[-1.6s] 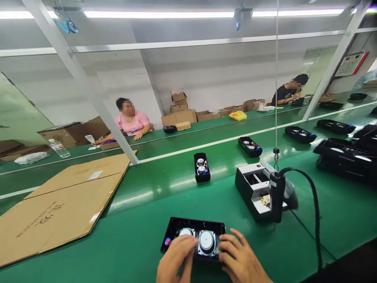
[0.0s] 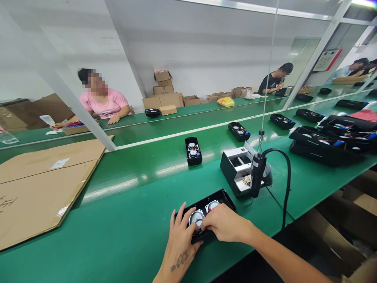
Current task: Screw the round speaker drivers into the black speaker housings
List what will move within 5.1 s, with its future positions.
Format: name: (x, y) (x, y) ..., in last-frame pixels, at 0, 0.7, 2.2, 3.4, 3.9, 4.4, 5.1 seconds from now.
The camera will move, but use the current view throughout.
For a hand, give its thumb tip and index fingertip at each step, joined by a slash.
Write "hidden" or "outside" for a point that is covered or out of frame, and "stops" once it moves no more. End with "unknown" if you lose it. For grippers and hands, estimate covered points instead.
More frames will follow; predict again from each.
black speaker housing with two round drivers: (206, 215) (204, 207) (204, 207) (204, 206) (205, 208) (204, 207) (207, 219)
left hand: (193, 237)/(196, 231) (195, 218)/(189, 214) (196, 219)/(190, 216) (197, 219)/(190, 218) (197, 220)/(190, 218) (199, 220)/(190, 218) (196, 235)/(198, 237)
right hand: (211, 226)/(204, 234) (204, 213)/(196, 208) (199, 220)/(198, 214) (198, 221)/(196, 213) (198, 223)/(198, 214) (198, 222)/(195, 212) (250, 171)/(255, 169)

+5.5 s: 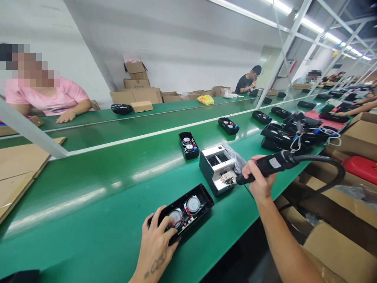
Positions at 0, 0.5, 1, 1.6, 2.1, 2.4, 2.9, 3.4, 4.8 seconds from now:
black speaker housing with two round drivers: (183, 214) (184, 213) (183, 214) (185, 213) (184, 213) (183, 214) (185, 215) (178, 208) (180, 221)
black corded electric screwdriver: (265, 167) (237, 190) (196, 208) (192, 212) (181, 227) (224, 197) (221, 199) (240, 187) (239, 189)
left hand: (173, 233)/(175, 236) (176, 233)/(178, 234) (179, 231)/(181, 231) (178, 229)/(183, 225) unknown
right hand: (245, 163)/(249, 162) (219, 195)/(219, 183) (170, 223)/(178, 212) (165, 226)/(173, 217) (151, 243)/(162, 238) (198, 202)/(202, 198) (201, 196)/(208, 194) (225, 182)/(230, 181) (224, 186)/(228, 185)

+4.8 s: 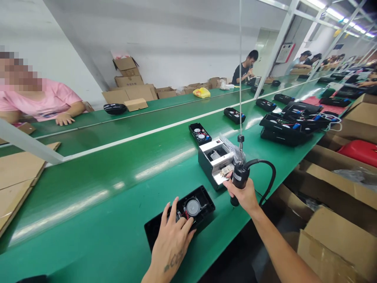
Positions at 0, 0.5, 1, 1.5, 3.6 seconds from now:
black corded electric screwdriver: (239, 183) (240, 183) (252, 157) (244, 190) (219, 208)
right hand: (223, 181)/(227, 179) (226, 181)/(231, 179) (232, 155)/(239, 155) (228, 191)/(230, 186) (195, 214)/(201, 209)

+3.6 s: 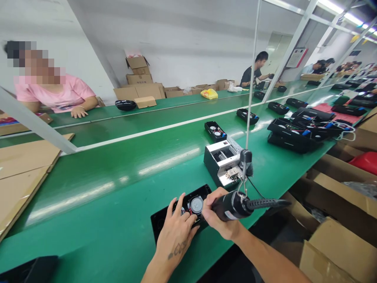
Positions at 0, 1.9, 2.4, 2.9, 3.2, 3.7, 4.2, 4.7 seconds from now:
black speaker housing with two round drivers: (31, 271) hidden hidden (152, 259) (179, 226) (180, 229) (177, 232) (181, 225)
black corded electric screwdriver: (229, 207) (235, 173) stops
left hand: (195, 222)/(195, 221) (138, 207)/(144, 200) unknown

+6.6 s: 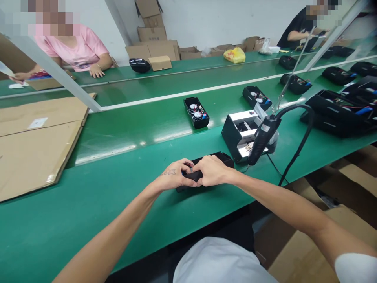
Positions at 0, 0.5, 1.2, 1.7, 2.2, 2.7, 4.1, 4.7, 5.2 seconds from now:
black speaker housing with two round drivers: (204, 171) (204, 172) (207, 175) (204, 184) (204, 175) stops
black corded electric screwdriver: (263, 140) (263, 140) (263, 140) (260, 140) (316, 130) (308, 150) hidden (314, 127) (272, 165)
left hand: (198, 185)/(189, 183) (197, 185)/(189, 183) (198, 193)/(193, 189) (195, 194)/(196, 196) (195, 187)/(195, 190) (196, 188)/(197, 190) (196, 188)/(197, 189) (196, 186)/(195, 186) (198, 188)/(198, 188)
right hand: (198, 183)/(193, 178) (198, 185)/(195, 179) (203, 187)/(198, 181) (253, 141)/(257, 137) (286, 125)/(295, 123) (268, 153)/(275, 142) unknown

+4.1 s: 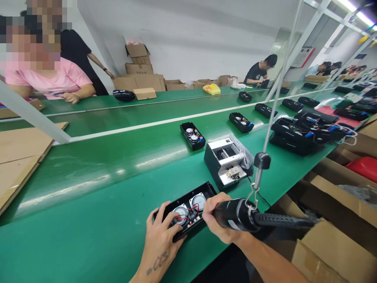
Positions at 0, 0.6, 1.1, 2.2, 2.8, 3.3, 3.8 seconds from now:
black corded electric screwdriver: hidden (273, 159) (242, 205) (207, 213) (199, 213) (192, 218) (194, 213)
left hand: (180, 229)/(180, 230) (180, 225)/(179, 226) (182, 228)/(182, 228) (184, 225)/(187, 219) (184, 226)/(187, 221) (181, 224)/(188, 209) (182, 224)/(185, 219)

